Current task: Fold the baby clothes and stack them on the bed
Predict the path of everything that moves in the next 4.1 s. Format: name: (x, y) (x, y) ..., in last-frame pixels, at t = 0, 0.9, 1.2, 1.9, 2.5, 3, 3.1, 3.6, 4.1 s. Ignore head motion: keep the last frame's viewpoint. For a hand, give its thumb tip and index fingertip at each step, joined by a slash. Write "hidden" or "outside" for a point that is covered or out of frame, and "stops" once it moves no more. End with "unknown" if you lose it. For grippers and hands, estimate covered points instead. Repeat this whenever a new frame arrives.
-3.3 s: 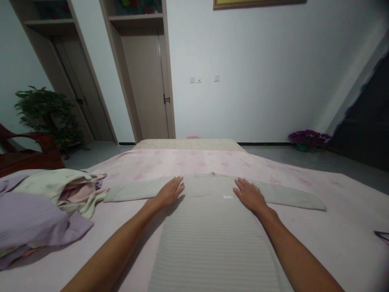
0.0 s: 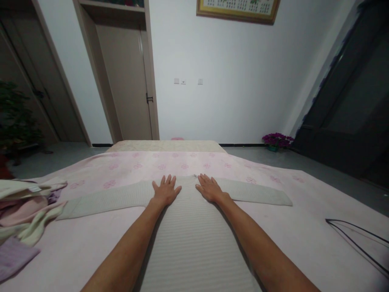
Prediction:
left hand: (180, 186)/(176, 177) (173, 214)/(172, 200) (179, 259)/(180, 231) outside outside outside/(171, 254) outside/(171, 253) (145, 263)/(151, 237) (132, 249)/(143, 233)
right hand: (197, 186)/(199, 177) (211, 208)/(212, 196) (202, 239)/(202, 216) (227, 245)/(222, 227) stops

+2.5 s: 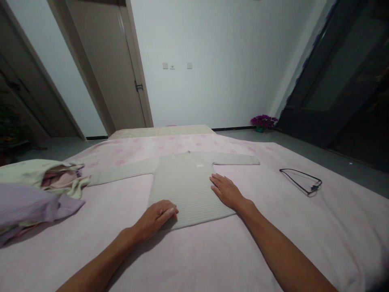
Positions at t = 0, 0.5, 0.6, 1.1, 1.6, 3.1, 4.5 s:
left hand: (174, 210)/(178, 216) (176, 211)/(177, 194) (176, 211)/(176, 194) (160, 200)/(162, 188) (150, 194)/(155, 187) (180, 223)/(185, 223) (180, 229)/(185, 228)

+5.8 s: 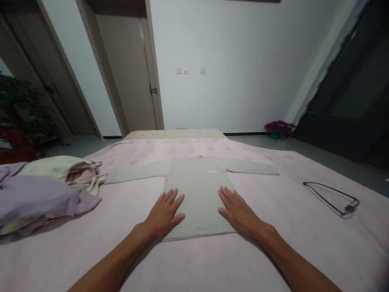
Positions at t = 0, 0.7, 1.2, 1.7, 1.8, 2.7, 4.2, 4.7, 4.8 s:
left hand: (184, 215)/(184, 196) (182, 184)/(179, 173) (181, 183)/(175, 173) stops
right hand: (220, 208)/(219, 191) (205, 196)/(204, 184) (210, 170)/(210, 168) (206, 158)/(204, 156) (207, 156)/(205, 154) (203, 154)/(205, 156) (179, 180)/(179, 170) (180, 189)/(179, 179) (180, 189)/(179, 179)

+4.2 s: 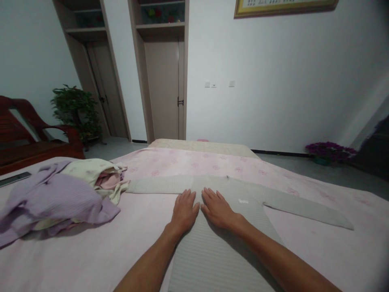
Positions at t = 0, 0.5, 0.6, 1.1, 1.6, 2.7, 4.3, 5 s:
light grey ribbed baby shirt: (220, 219) (220, 219) (221, 219) (224, 218) (223, 218) (223, 217) (225, 219) (227, 223)
right hand: (202, 206)/(202, 192) (203, 220)/(202, 204) stops

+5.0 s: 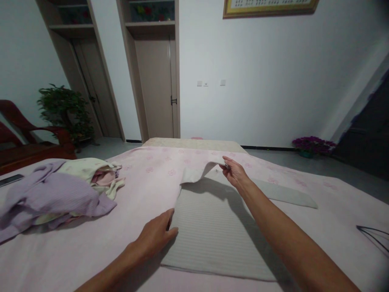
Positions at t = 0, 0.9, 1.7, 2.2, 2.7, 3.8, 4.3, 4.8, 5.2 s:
light grey ribbed baby shirt: (211, 208) (222, 210) (223, 208) stops
left hand: (174, 229)/(178, 214) (208, 225)/(211, 222) (198, 176)/(198, 180) unknown
right hand: (223, 161)/(223, 157) (231, 154)/(232, 147) (213, 212)/(198, 197) (206, 235)/(196, 225) (208, 239)/(206, 238) (203, 249)/(203, 244) (206, 249)/(204, 245) (208, 252)/(204, 248) (208, 255)/(206, 251)

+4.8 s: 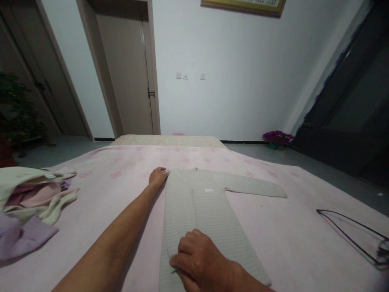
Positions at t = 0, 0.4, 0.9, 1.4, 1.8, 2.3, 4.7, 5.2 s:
light grey ribbed baby shirt: (198, 209) (199, 211) (199, 213) (200, 214) (200, 215) (200, 217) (197, 213) (190, 217)
left hand: (167, 173)/(165, 171) (183, 186)/(180, 178) (188, 191)/(182, 180) (186, 189)/(182, 180) (181, 185)/(183, 182) (186, 237)/(188, 215) unknown
right hand: (183, 273)/(178, 269) (182, 279)/(180, 274) outside outside outside (195, 232)/(187, 227) (241, 239)/(233, 222) (209, 245)/(207, 240)

